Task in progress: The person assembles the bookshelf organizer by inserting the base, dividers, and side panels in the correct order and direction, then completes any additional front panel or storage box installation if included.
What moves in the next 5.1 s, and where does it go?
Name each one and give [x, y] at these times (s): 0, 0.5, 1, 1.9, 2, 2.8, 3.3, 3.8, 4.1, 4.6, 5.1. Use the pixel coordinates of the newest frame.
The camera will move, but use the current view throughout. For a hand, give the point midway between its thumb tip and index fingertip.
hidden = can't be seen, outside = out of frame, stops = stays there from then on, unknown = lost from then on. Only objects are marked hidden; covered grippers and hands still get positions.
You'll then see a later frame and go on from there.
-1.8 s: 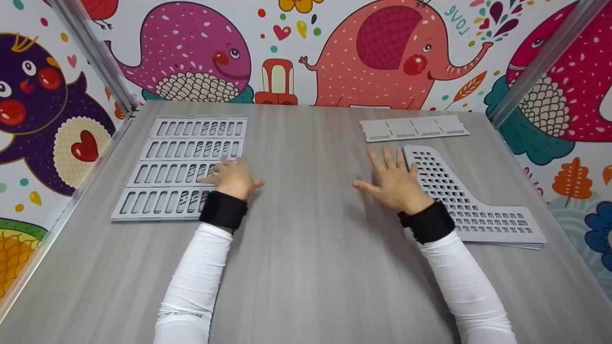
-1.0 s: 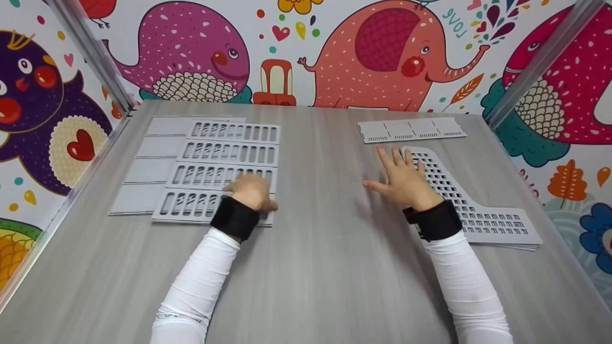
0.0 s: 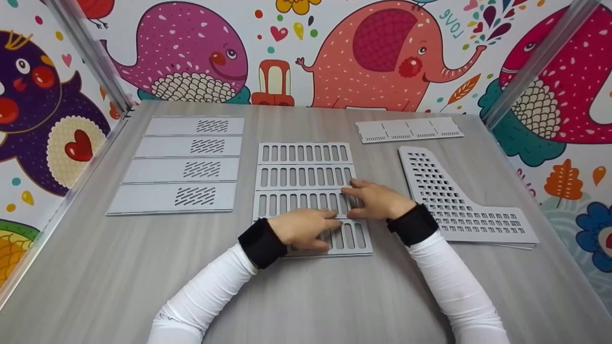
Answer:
gray slotted base panel: [309, 193] [317, 194] [322, 194] [322, 194] [321, 194] [321, 192] hidden hidden hidden hidden hidden
gray L-shaped lattice divider: [447, 200] [447, 200] [442, 198] [446, 197] [445, 194] [423, 161] [403, 156] [405, 153] [402, 144] [397, 126] [399, 119]
left hand: [335, 238] [306, 212] stops
right hand: [345, 206] [358, 209] [416, 183] [439, 189] [442, 191] [436, 147] [410, 152] [414, 160] [415, 147] [411, 136] [415, 123]

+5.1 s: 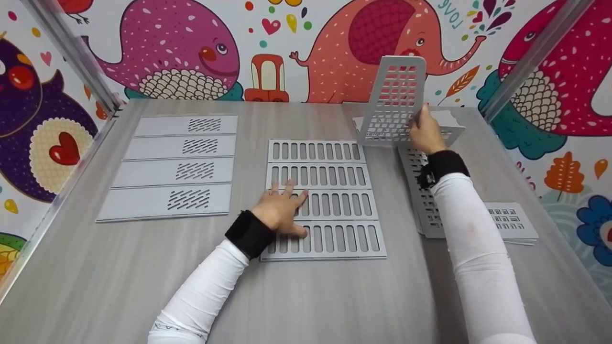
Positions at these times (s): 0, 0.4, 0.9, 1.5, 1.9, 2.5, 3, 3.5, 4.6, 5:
gray L-shaped lattice divider: [398, 115] [398, 112] [396, 110] [395, 110] [396, 109] [397, 108] [370, 149] [398, 96] [396, 106] [400, 108]
right hand: [414, 118] [414, 116] [415, 115] [413, 122] [413, 120] [419, 119] [393, 141] [412, 121] [416, 130] [417, 131]

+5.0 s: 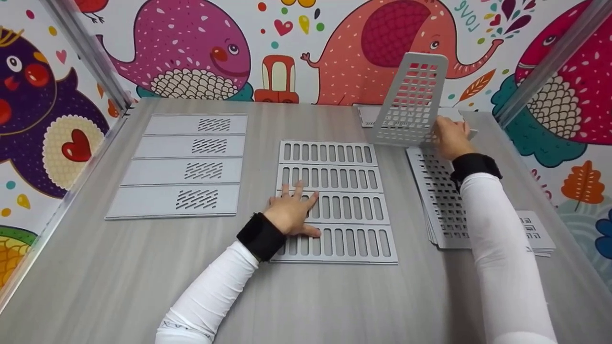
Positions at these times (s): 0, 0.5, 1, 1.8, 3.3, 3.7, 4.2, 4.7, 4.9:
gray L-shaped lattice divider: [412, 112] [415, 110] [416, 114] [413, 113] [387, 107] [370, 106] [354, 108] stops
right hand: [430, 136] [436, 134] [435, 136] [432, 137] [429, 126] [408, 134] [394, 138] [386, 144] [387, 144]

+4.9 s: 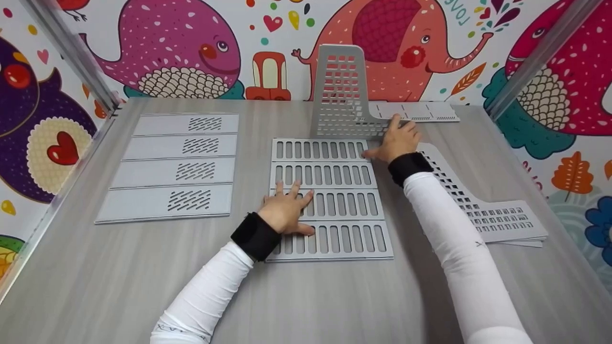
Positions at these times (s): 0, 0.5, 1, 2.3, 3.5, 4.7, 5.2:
gray L-shaped lattice divider: [345, 104] [345, 104] [335, 102] [304, 101] stops
gray L-shaped lattice divider: [459, 195] [459, 195] [459, 195] [459, 195] [435, 194] [432, 160] [428, 133]
right hand: [380, 139] [380, 140] [370, 139] [356, 141] [430, 172] [446, 119] [443, 105]

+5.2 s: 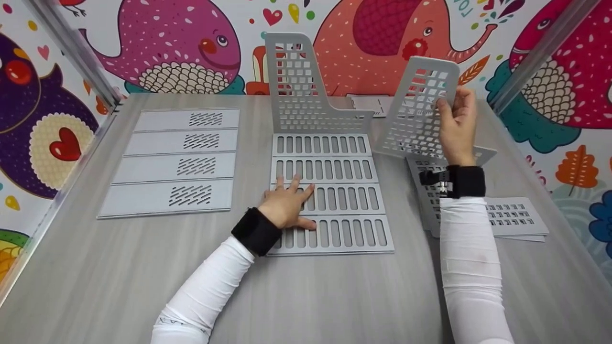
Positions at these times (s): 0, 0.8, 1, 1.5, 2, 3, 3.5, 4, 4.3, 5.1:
gray L-shaped lattice divider: [424, 122] [414, 123] [412, 121] [406, 122] [406, 121] [403, 118] [401, 115] [387, 114] [363, 111] [323, 113]
right hand: [445, 98] [428, 99] [422, 109] [414, 120] [412, 121] [423, 125] [437, 130] [424, 137] [402, 140] [381, 151]

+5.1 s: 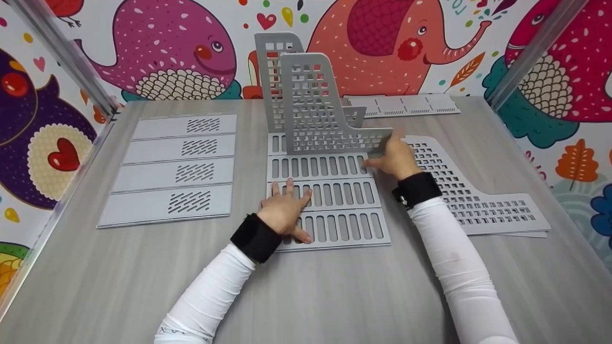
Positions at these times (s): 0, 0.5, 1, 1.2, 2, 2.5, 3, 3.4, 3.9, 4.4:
gray slotted base panel: [322, 184] [322, 184] [322, 184] [322, 184] [323, 185] [317, 183] [313, 174] stops
gray L-shaped lattice divider: [276, 90] [276, 90] [276, 90] [276, 90] [276, 90] [279, 48] [271, 41] [270, 35] stops
gray L-shaped lattice divider: [319, 116] [306, 115] [298, 117] [298, 116] [298, 116] [291, 117] [287, 110] [287, 104] stops
gray L-shaped lattice divider: [454, 192] [454, 192] [454, 192] [454, 192] [446, 191] [449, 189] [448, 182] [435, 165] [415, 131] [408, 128]
right hand: [379, 151] [369, 164] [365, 163] [374, 158] [432, 171] [439, 168] [441, 158] [440, 128] [426, 105] [424, 107]

